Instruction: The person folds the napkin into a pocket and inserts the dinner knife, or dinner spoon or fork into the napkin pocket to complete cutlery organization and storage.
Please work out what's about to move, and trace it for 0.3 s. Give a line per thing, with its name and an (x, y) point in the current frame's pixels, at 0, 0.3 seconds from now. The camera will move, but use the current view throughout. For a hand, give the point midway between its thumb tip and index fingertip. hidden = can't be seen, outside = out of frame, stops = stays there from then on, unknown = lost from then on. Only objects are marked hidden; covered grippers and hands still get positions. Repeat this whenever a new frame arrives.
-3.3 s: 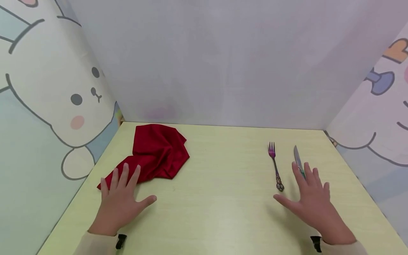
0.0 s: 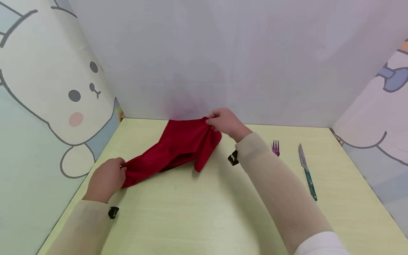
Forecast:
red cloth napkin: (179, 147) (190, 145)
right hand: (207, 123) (215, 111)

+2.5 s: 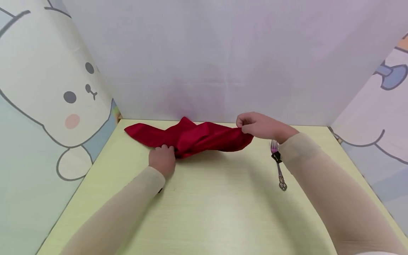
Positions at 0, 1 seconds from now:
red cloth napkin: (191, 138) (198, 128)
left hand: (169, 159) (119, 125)
right hand: (246, 131) (274, 105)

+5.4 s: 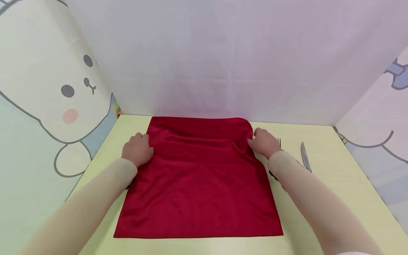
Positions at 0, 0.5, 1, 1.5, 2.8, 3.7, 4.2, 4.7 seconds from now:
left hand: (147, 146) (169, 165) (171, 164) (166, 159) (169, 155) (157, 150) (157, 119) (157, 124)

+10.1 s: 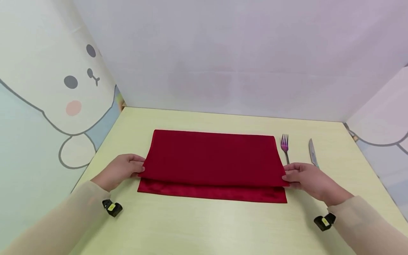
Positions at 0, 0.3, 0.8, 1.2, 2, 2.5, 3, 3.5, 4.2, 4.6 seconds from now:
left hand: (143, 166) (141, 174) (140, 176) (140, 175) (138, 177) (139, 181) (137, 181) (138, 182) (139, 155) (148, 130)
right hand: (285, 175) (285, 189) (284, 190) (284, 188) (284, 189) (285, 190) (287, 190) (286, 195) (287, 165) (278, 143)

